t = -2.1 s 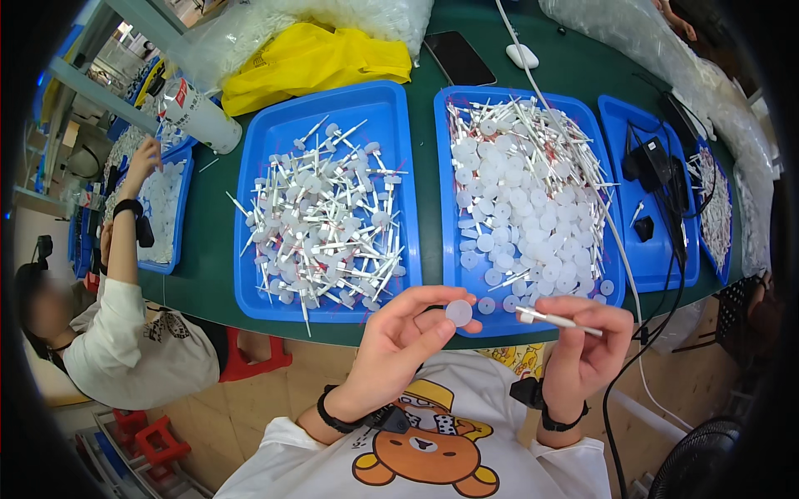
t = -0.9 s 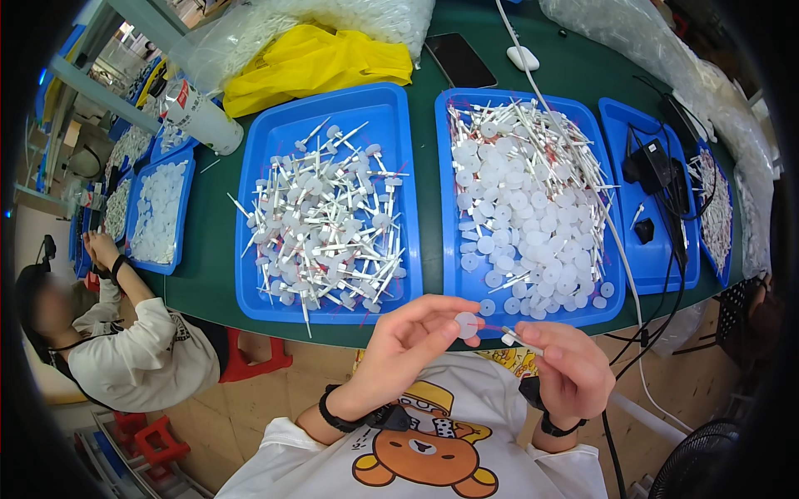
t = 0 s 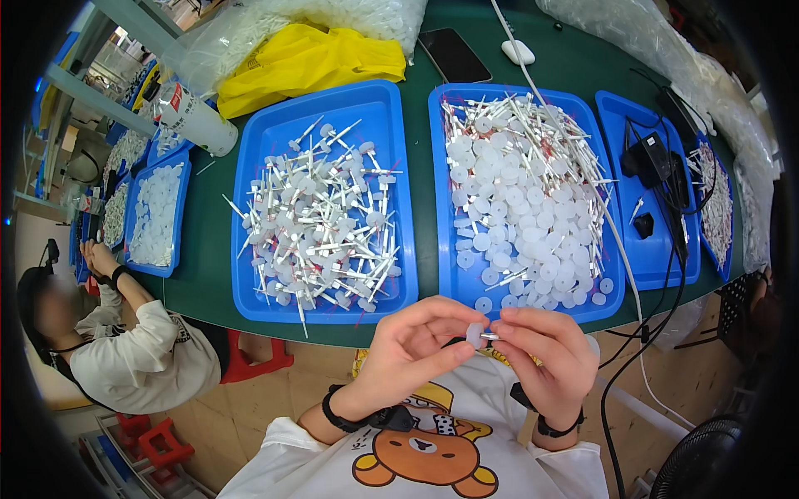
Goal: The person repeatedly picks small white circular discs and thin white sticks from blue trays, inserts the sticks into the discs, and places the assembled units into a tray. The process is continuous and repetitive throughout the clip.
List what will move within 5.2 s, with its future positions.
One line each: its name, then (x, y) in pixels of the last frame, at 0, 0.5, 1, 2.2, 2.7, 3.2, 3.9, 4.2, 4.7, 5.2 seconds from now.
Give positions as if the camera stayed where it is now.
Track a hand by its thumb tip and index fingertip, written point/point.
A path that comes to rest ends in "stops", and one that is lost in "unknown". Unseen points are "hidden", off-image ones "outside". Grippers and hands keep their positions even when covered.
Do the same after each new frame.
white plastic disc: hidden hidden hidden hidden hidden (456, 313) (466, 335) (474, 351) stops
thin white stick with red wires: (513, 276) (513, 276) (513, 276) hidden hidden (553, 315) (554, 360) (562, 345) (557, 370) (547, 388)
left hand: (465, 349)/(474, 317) (467, 346)/(471, 319) (459, 350)/(465, 325) (481, 310)/(482, 302) (442, 318)/(452, 293) (448, 338)/(456, 293) (454, 354)/(471, 313) (458, 371)/(483, 331) (464, 366)/(482, 323) (465, 367)/(485, 326)
right hand: (494, 347)/(501, 325) (490, 343)/(492, 330) (476, 345)/(465, 336) (515, 302)/(513, 289) (507, 291)/(507, 284) (535, 323)/(554, 298) (562, 363)/(562, 353) (574, 349)/(572, 335) (559, 372)/(562, 359) (530, 393)/(548, 387)

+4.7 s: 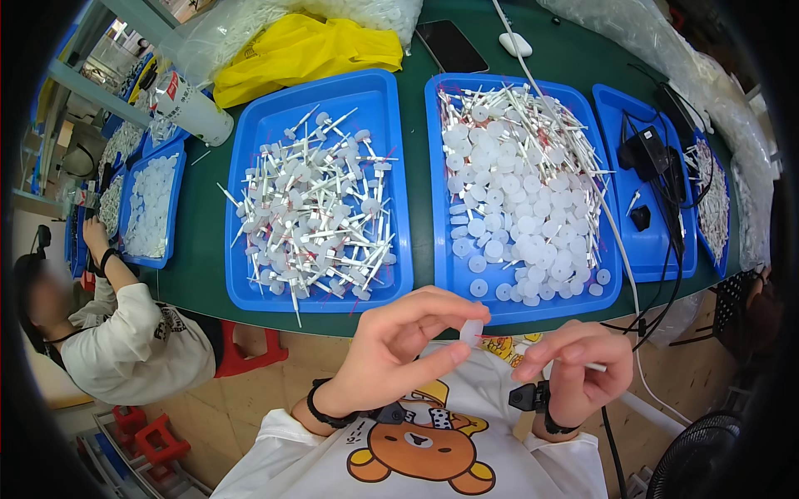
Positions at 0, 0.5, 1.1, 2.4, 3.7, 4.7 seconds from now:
thin white stick with red wires: (559, 357) (548, 376) (510, 355) (504, 338) hidden hidden
left hand: (462, 355)/(480, 311) (463, 356)/(483, 313) (470, 362)/(481, 323) (462, 359)/(467, 333) (475, 297)/(483, 283) (440, 303)/(461, 260)
right hand: (559, 360)/(563, 347) (529, 383)/(548, 376) (498, 361)/(515, 345) (487, 341)/(480, 338) (516, 283)/(513, 266) (515, 284)/(519, 275)

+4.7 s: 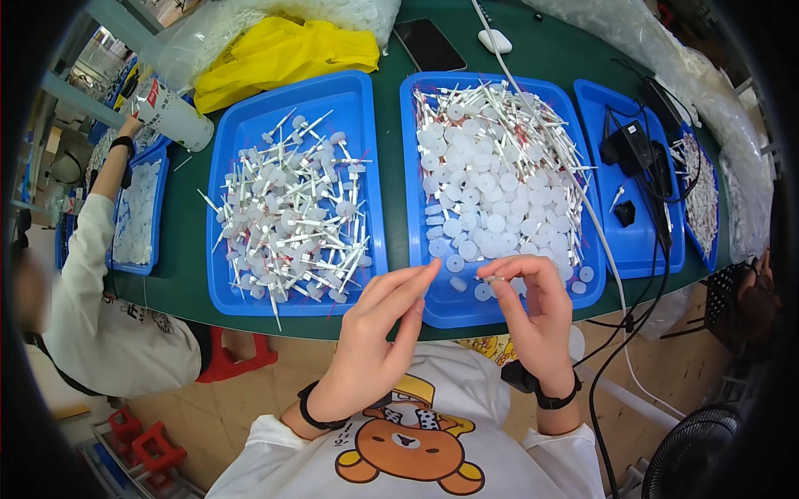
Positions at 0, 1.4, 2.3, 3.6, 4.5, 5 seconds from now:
white plastic disc: hidden (449, 322) (450, 324) (457, 347) hidden hidden
thin white stick with red wires: (497, 279) (518, 346) (511, 362) (487, 344) hidden hidden
left hand: (416, 304)/(435, 262) (435, 340)/(448, 293) (433, 346)/(452, 303) (444, 354)/(454, 328) (423, 294)/(430, 274) (450, 293)/(451, 286)
right hand: (492, 284)/(496, 274) (503, 351)/(526, 341) (500, 368)/(516, 359) (471, 345)/(462, 344) (526, 288)/(523, 271) (550, 260)/(548, 246)

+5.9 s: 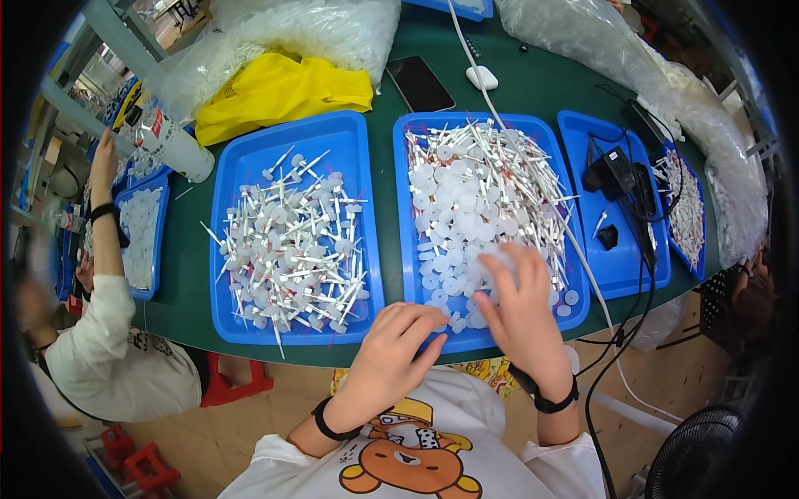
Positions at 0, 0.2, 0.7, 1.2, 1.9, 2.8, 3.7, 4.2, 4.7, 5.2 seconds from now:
white plastic disc: hidden hidden hidden hidden hidden (418, 330) (434, 386) (434, 388) (429, 387) hidden
thin white stick with red wires: hidden hidden hidden hidden hidden (529, 323) (481, 393) (482, 388) (472, 378) hidden
left hand: (440, 337)/(444, 322) (438, 335)/(440, 319) (440, 333)/(445, 315) (439, 330)/(443, 311) (437, 327)/(443, 306) (403, 332)/(419, 308) (422, 400)/(433, 359) (423, 396)/(436, 369) (434, 397)/(429, 374) (352, 305)/(342, 277)
right hand: (475, 301)/(486, 255) (466, 328)/(465, 292) (457, 204)/(463, 163) (461, 307)/(467, 270) (501, 317)/(502, 306) (492, 326)/(500, 317) (450, 387)/(460, 382) (443, 390)/(449, 379) (436, 381)/(440, 372) (507, 329)/(519, 299)

